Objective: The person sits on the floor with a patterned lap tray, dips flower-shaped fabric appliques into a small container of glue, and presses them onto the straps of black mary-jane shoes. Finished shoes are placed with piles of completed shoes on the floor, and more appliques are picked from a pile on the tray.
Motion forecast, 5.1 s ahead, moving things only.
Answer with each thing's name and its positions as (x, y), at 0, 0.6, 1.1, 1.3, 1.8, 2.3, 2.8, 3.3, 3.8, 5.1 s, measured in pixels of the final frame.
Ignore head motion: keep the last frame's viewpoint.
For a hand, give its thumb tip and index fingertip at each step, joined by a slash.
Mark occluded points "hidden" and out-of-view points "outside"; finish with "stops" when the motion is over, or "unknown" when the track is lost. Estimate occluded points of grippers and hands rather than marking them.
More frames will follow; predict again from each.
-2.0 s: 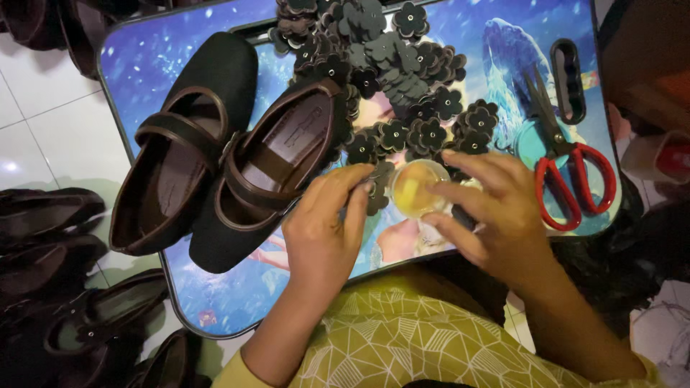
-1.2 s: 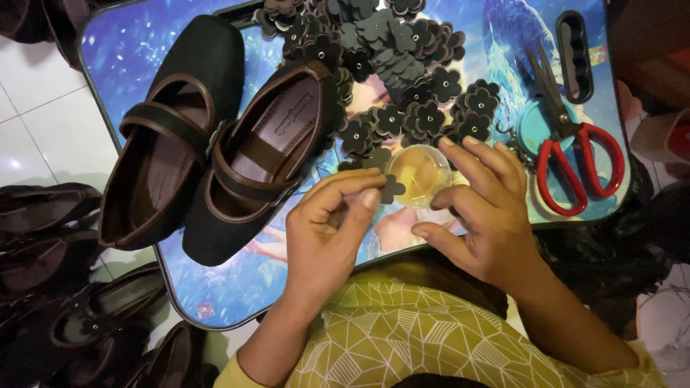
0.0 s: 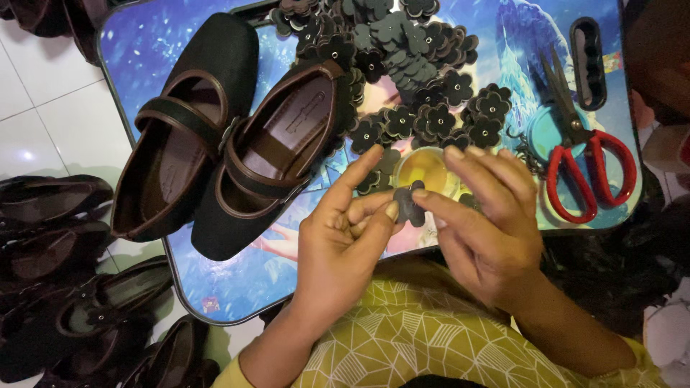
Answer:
black mary-jane shoe with brown trim: (272, 160) (272, 160) (272, 160) (272, 160) (272, 160) (272, 160) (272, 160) (272, 160) (271, 154) (271, 203)
black flower applique: (410, 204) (408, 202) (395, 198) (396, 198) (399, 194) (406, 200) (408, 203) (409, 226) (332, 165) (329, 198)
left hand: (388, 212)/(372, 152) (384, 207)/(366, 150) (370, 202)/(358, 152) (373, 203)/(360, 153) (374, 201)/(362, 151) (382, 207)/(371, 154) (381, 211)/(372, 156) (381, 226)/(379, 174) (298, 175)/(261, 140) (306, 171)/(257, 97)
right hand: (441, 214)/(423, 196) (439, 232)/(414, 212) (424, 224)/(437, 195) (414, 225)/(438, 200) (421, 240)/(455, 223) (438, 229)/(411, 210) (441, 242)/(413, 225) (431, 216)/(428, 176) (357, 159)/(318, 72) (326, 152)/(271, 69)

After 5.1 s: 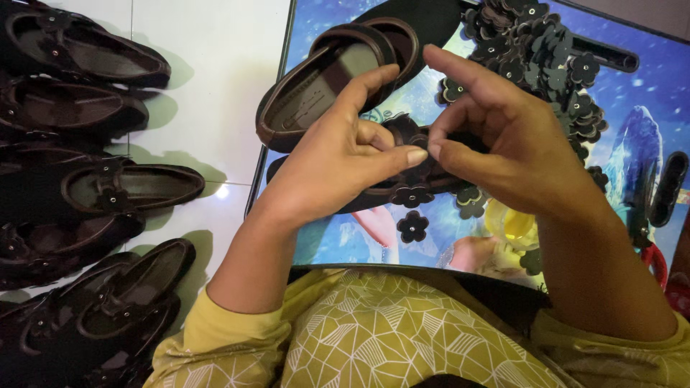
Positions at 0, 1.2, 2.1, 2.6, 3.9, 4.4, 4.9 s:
black mary-jane shoe with brown trim: (383, 172) (387, 181) (380, 179) (374, 183) (392, 157) (389, 166) (375, 172)
black flower applique: (413, 193) (404, 208) (400, 215) (364, 215) (402, 159) (400, 167) (381, 175)
left hand: (416, 160)/(392, 73) (406, 214)/(383, 128) (391, 213)/(377, 143) (366, 219)/(349, 147) (394, 209)/(372, 47) (394, 211)/(363, 53) (378, 214)/(346, 70)
right hand: (435, 152)/(430, 57) (428, 212)/(429, 120) (420, 214)/(426, 123) (492, 201)/(541, 99) (411, 210)/(449, 116) (414, 215)/(429, 124) (400, 214)/(411, 120)

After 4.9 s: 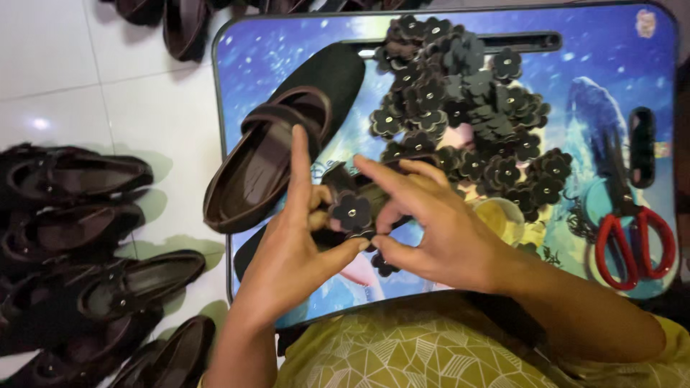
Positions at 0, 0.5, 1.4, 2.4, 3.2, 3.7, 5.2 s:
black mary-jane shoe with brown trim: (340, 216) (342, 224) (334, 218) (346, 228) stops
black flower applique: (351, 213) (356, 242) (332, 244) (350, 250) stops
black flower applique: hidden hidden hidden (416, 359) (419, 254) (450, 263) (435, 299)
left hand: (361, 249)/(289, 131) (364, 257)/(296, 176) (330, 245)/(250, 180) (421, 353)/(432, 301) (414, 262)/(417, 221) (431, 274)/(415, 200) (397, 309)/(390, 229)
right hand: (381, 244)/(360, 158) (440, 118)/(461, 16) (498, 175)/(563, 61) (437, 260)/(455, 227) (472, 305)/(482, 278) (470, 283)/(457, 264) (461, 284)/(465, 254)

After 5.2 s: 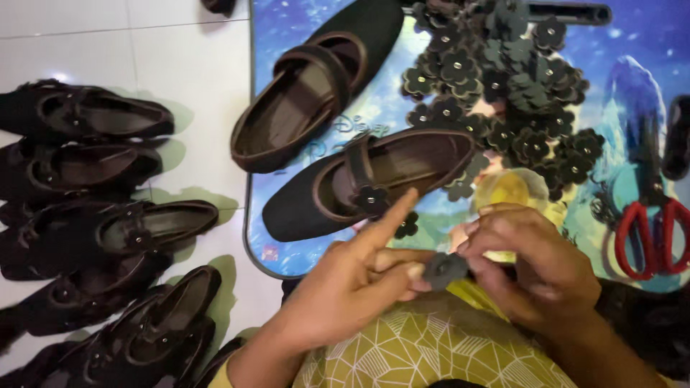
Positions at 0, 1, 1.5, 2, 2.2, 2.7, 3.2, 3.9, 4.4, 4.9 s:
black mary-jane shoe with brown trim: (367, 181) (377, 199) (378, 204) (378, 204) (378, 203) (378, 205) (376, 200) (374, 195) stops
black flower applique: (371, 199) (405, 232) (406, 232) (404, 233) (403, 232) (401, 232) (401, 227) (397, 215) (389, 199) (388, 207)
black flower applique: (443, 269) (403, 183) (412, 194) (411, 195) (411, 196) (410, 197) (408, 189) (401, 176) (395, 164) (395, 172)
left hand: (404, 275)/(405, 198) (386, 216)/(372, 171) (419, 240)/(377, 175) (414, 242)/(376, 170) (413, 238)/(377, 171) (411, 238)/(377, 169) (407, 227)/(374, 165) (402, 214)/(372, 156) (398, 203)/(369, 145) (398, 213)/(372, 152)
right hand: (470, 259)/(480, 226) (448, 225)/(469, 130) (451, 231)/(474, 139) (445, 234)/(469, 142) (444, 234)/(467, 142) (441, 243)/(467, 144) (421, 252)/(464, 146) (432, 238)/(491, 131) (429, 215)/(486, 122) (423, 224)/(469, 128)

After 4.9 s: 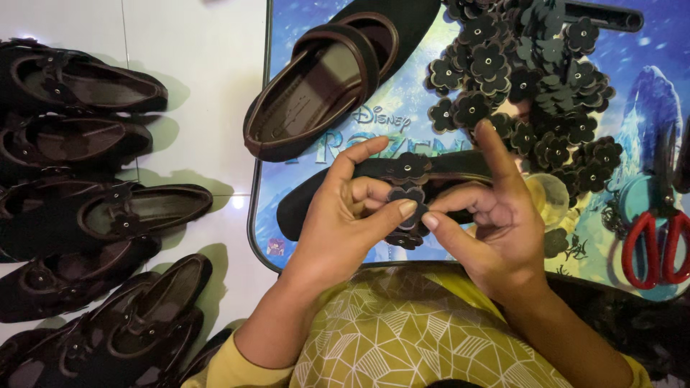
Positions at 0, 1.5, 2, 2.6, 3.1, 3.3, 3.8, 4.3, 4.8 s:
black mary-jane shoe with brown trim: (388, 188) (390, 185) (446, 171) outside (92, 287) (182, 254) (149, 255) (212, 316) (218, 327)
black flower applique: (408, 206) (397, 208) (490, 197) (158, 157) (195, 255) (244, 237) (224, 227) (254, 301) (241, 311)
black flower applique: (406, 168) (400, 161) (465, 149) (124, 76) (192, 215) (235, 205) (216, 195) (236, 278) (221, 297)
left hand: (408, 211)/(383, 145) (388, 167)/(371, 114) (348, 175)/(278, 125) outside (55, 252)/(42, 236) (148, 242)/(138, 234) (120, 236)/(107, 225) (173, 356)/(162, 346) (184, 356)/(172, 365)
right hand: (431, 224)/(487, 128) (394, 239)/(451, 136) (473, 234)/(495, 194) (466, 198)/(472, 153) (442, 190)/(447, 142) (386, 191)/(415, 105) (381, 171)/(391, 99) (381, 152)/(400, 74) (395, 153)/(413, 85)

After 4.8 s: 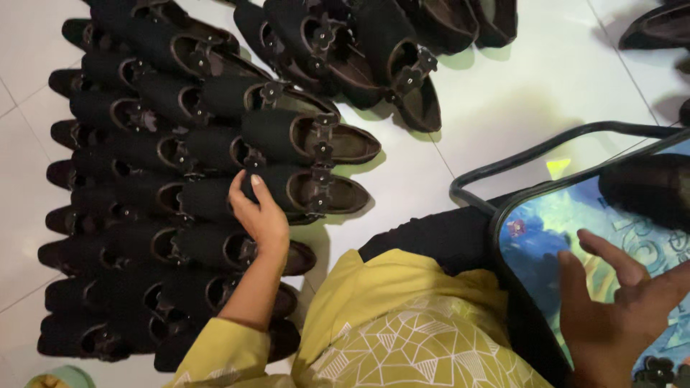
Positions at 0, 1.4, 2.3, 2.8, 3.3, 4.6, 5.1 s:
black mary-jane shoe with flowers: (310, 138) (295, 127) (311, 136) stops
black mary-jane shoe with flowers: (399, 65) (399, 65) (399, 65) (399, 65) (393, 64) (345, 83) (558, 4)
left hand: (257, 175)/(239, 169) (254, 82)/(237, 75) outside outside (373, 9)/outside (306, 21)/outside (634, 241)/(685, 214)
right hand: (566, 265)/(681, 258) (566, 269)/outside (567, 278)/outside (576, 292)/outside (574, 294)/outside (551, 313)/outside outside

